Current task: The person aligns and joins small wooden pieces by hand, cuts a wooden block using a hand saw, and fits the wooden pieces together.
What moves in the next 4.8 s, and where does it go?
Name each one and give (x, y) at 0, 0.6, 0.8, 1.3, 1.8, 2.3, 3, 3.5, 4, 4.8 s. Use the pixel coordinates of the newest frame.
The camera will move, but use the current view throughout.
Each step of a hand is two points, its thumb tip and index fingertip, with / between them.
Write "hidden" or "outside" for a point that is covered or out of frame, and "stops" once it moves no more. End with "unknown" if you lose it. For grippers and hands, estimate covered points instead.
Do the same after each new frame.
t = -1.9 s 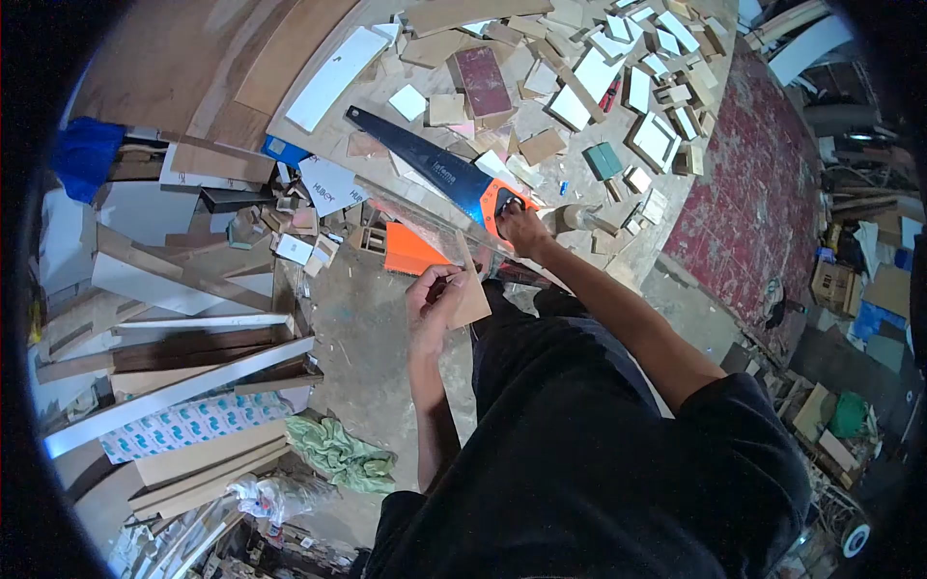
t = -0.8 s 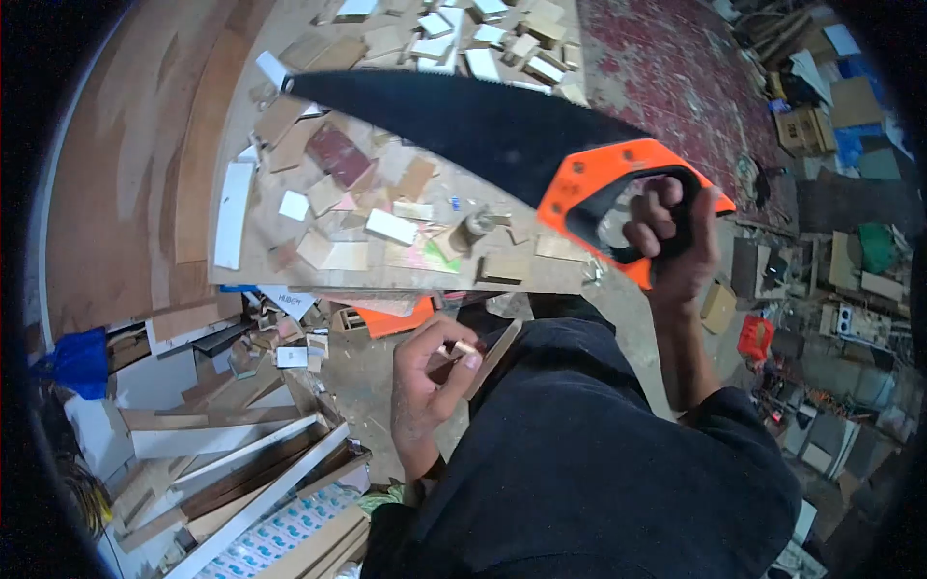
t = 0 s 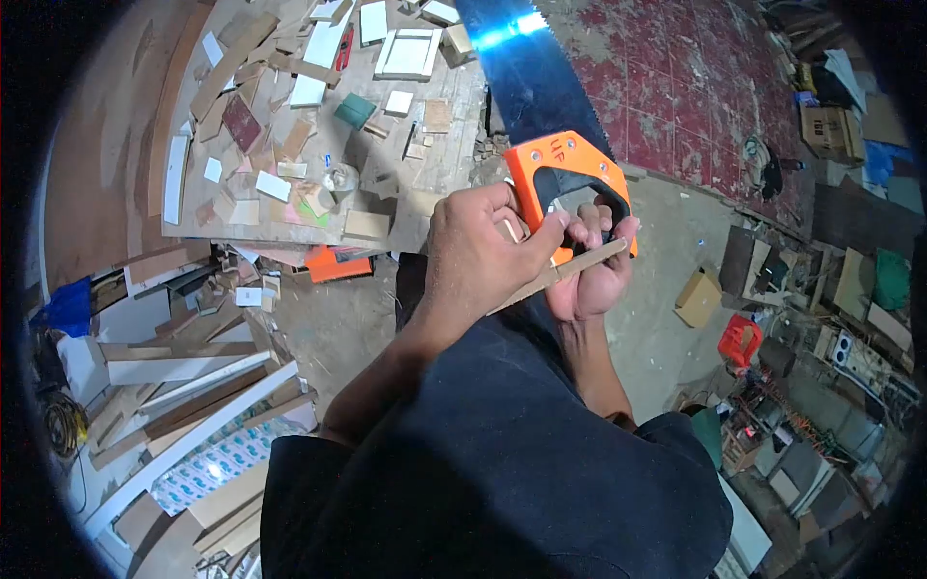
hand saw with orange handle: (543, 101) (492, 131) (519, 141) (549, 184) (500, 164) (516, 159) (478, 150) stops
flat brown plywood piece: (558, 275) (540, 238) (550, 253) (497, 210) (477, 168) (469, 168) (466, 156) hidden hidden hidden
left hand: (549, 219)/(537, 221) (524, 193)/(505, 207) (537, 211)/(513, 211) (513, 183)/(490, 179) (483, 155)/(479, 147) (477, 144)/(478, 132) (472, 138)/(473, 123) (474, 136)/(473, 122) (467, 140)/(474, 123) (466, 142)/(474, 125)
right hand: (640, 223)/(607, 228) (563, 260)/(574, 229) (511, 261)/(531, 222) (551, 221)/(553, 212) (494, 177)/(495, 187) (508, 174)/(507, 184) (487, 175)/(484, 193) (476, 176)/(474, 191) (466, 170)/(464, 190) (466, 174)/(465, 196)

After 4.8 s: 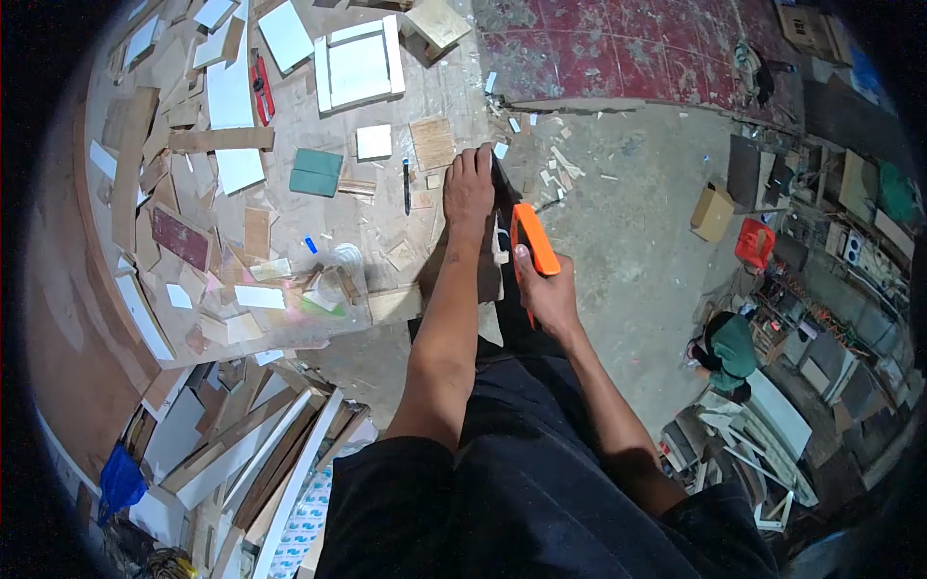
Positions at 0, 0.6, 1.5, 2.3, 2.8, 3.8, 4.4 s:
right hand: (519, 250)/(524, 276) (520, 256)/(524, 280) (529, 255)/(539, 282) (529, 229)/(534, 252) (515, 212)/(520, 236) (518, 228)/(523, 253) (532, 220)/(533, 242)

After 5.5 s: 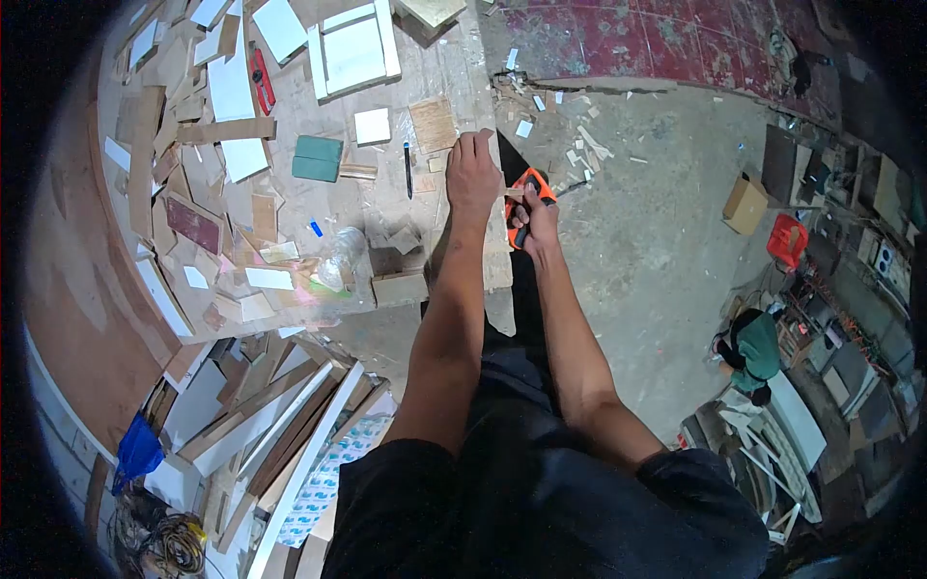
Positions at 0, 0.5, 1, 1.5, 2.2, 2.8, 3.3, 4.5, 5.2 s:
hand saw with orange handle: (519, 169) (583, 185) (585, 266) (499, 363) (544, 339) (575, 226) (518, 228) (532, 210) (526, 207)
flat brown plywood piece: (494, 151) (471, 206) (439, 290) (343, 293) (275, 295) stops
small thin wooden strips: (514, 191) (518, 235) (522, 303) (526, 401) (543, 342) (502, 200) (494, 196) (496, 202) (502, 203)
left hand: (483, 151)/(487, 132) (506, 163)/(496, 159) (406, 283)/(404, 286) (228, 297)/(224, 300) (546, 353)/(551, 344) (501, 201)/(498, 196) (499, 199)/(495, 192) (498, 203)/(498, 198) (496, 205)/(500, 202)
right hand: (532, 183)/(522, 187) (586, 216)/(584, 227) (601, 268)/(596, 282) (546, 410)/(540, 405) (568, 372)/(559, 355) (559, 251)/(555, 245) (507, 248)/(511, 250) (533, 269)/(547, 283) (527, 268)/(539, 276)

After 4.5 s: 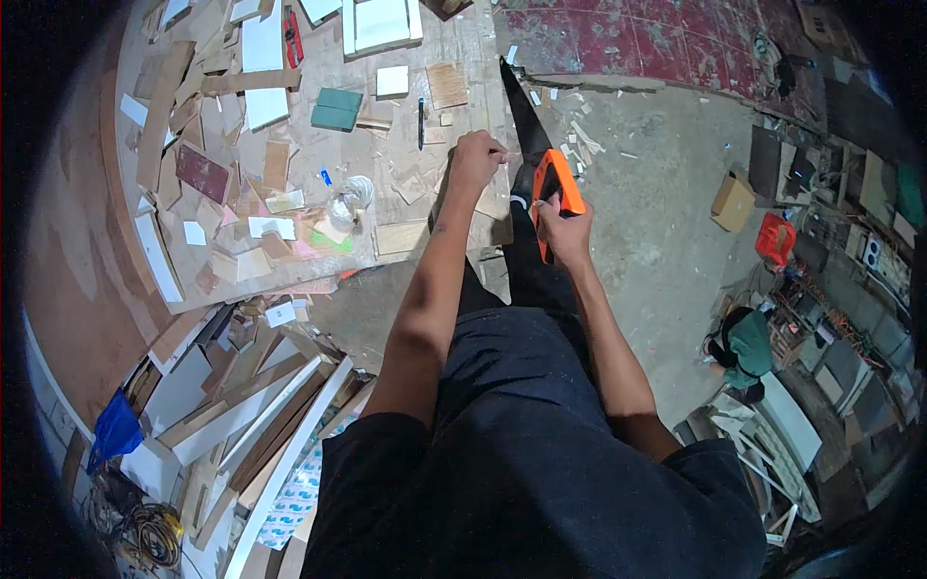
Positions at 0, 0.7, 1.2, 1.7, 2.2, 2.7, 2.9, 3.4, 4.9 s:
hand saw with orange handle: (537, 148) (531, 144) (518, 142) (544, 149) (525, 142) (523, 149) (526, 142) (520, 153) (217, 242)
small thin wooden strips: (501, 155) (507, 155) (503, 154) (503, 155) (504, 156) (505, 157) (504, 157) (502, 158) (313, 385)
left hand: (503, 156)/(503, 152) (502, 156)/(505, 154) (492, 169)/(498, 165) (488, 169)/(503, 156) (488, 169)/(501, 158) (488, 168)/(501, 156) (488, 168)/(499, 156) (491, 162)/(496, 156) (304, 375)/(302, 374)
right hand: (539, 202)/(552, 216) (533, 202)/(544, 209) (520, 188)/(531, 196) (547, 203)/(556, 209) (531, 199)/(542, 204) (523, 202)/(532, 206) (528, 202)/(537, 206) (520, 197)/(526, 201) (206, 205)/(235, 219)

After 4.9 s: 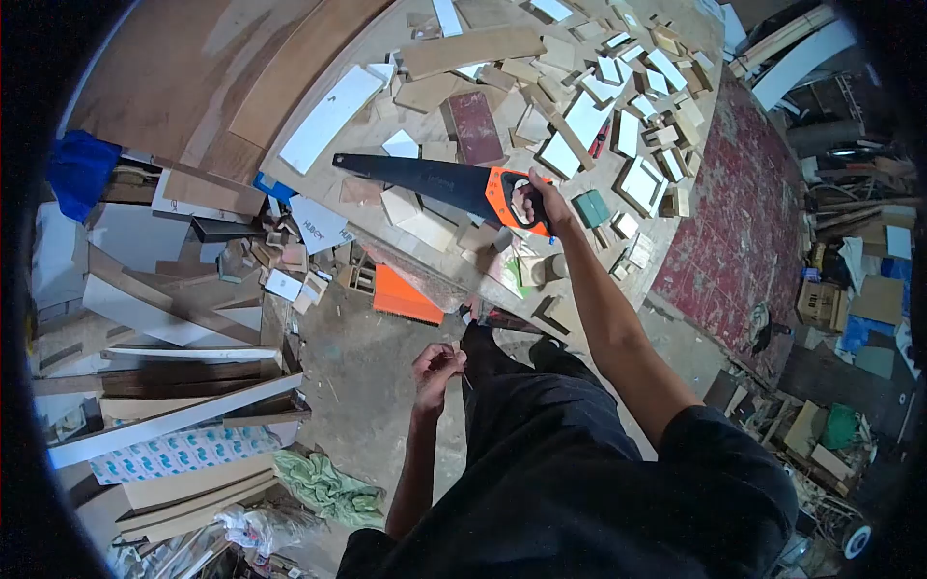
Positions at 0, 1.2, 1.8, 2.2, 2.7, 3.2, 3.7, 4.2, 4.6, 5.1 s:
small thin wooden strips: (461, 371) (679, 362) (644, 379) (663, 377) (586, 338) (544, 329) (562, 331) (582, 321) (605, 315) (683, 355)
flat glue-coated spreader stick: (583, 271) (583, 271) (583, 271) (583, 271) (583, 271) (590, 269) (588, 271) (600, 274) (653, 282) (695, 319)
left hand: (461, 356)/(455, 354) (678, 358)/(669, 351) (649, 377)/(646, 377) (663, 379)/(664, 367) (589, 343)/(584, 327) (547, 338)/(537, 324) (566, 335)/(558, 321) (579, 316)/(569, 304) (600, 306)/(593, 291) (678, 347)/(676, 329)
right hand: (533, 168)/(520, 197) (684, 373)/(684, 360) (685, 375)/(680, 370) (674, 378)/(664, 376) (633, 322)/(637, 306) (603, 279)/(606, 272) (602, 274)/(602, 274) (628, 272)/(623, 281) (698, 291)/(688, 292) (741, 332)/(733, 315)

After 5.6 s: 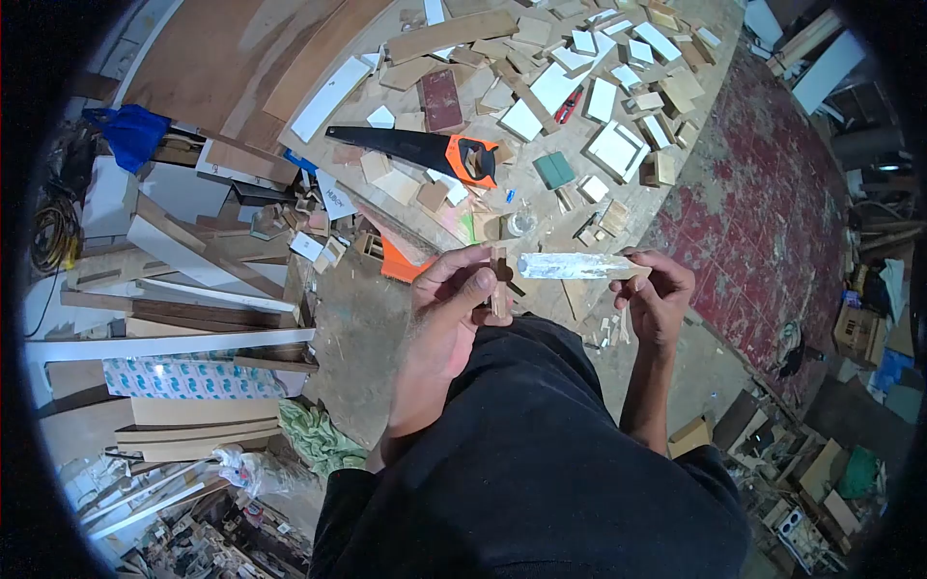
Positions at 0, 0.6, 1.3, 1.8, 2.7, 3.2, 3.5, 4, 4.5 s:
small thin wooden strips: (500, 282) (481, 288) (486, 281) (499, 271) (502, 268) (506, 289) (501, 292) (499, 308) (494, 308)
flat glue-coated spreader stick: (582, 266) (565, 270) (589, 264) (587, 251) (584, 263) (575, 270) (576, 269) (566, 273) (565, 288)
left hand: (483, 277)/(488, 255) (470, 301)/(469, 274) (478, 290)/(477, 262) (492, 279)/(492, 255) (483, 271)/(491, 245) (487, 286)/(497, 262) (482, 292)/(494, 269) (476, 310)/(488, 286) (474, 313)/(482, 290)
right hand: (637, 278)/(635, 256) (625, 288)/(628, 268) (651, 293)/(661, 274) (648, 278)/(658, 264) (640, 283)/(648, 271) (631, 290)/(640, 276) (631, 290)/(642, 278) (618, 296)/(630, 285) (613, 314)/(623, 303)

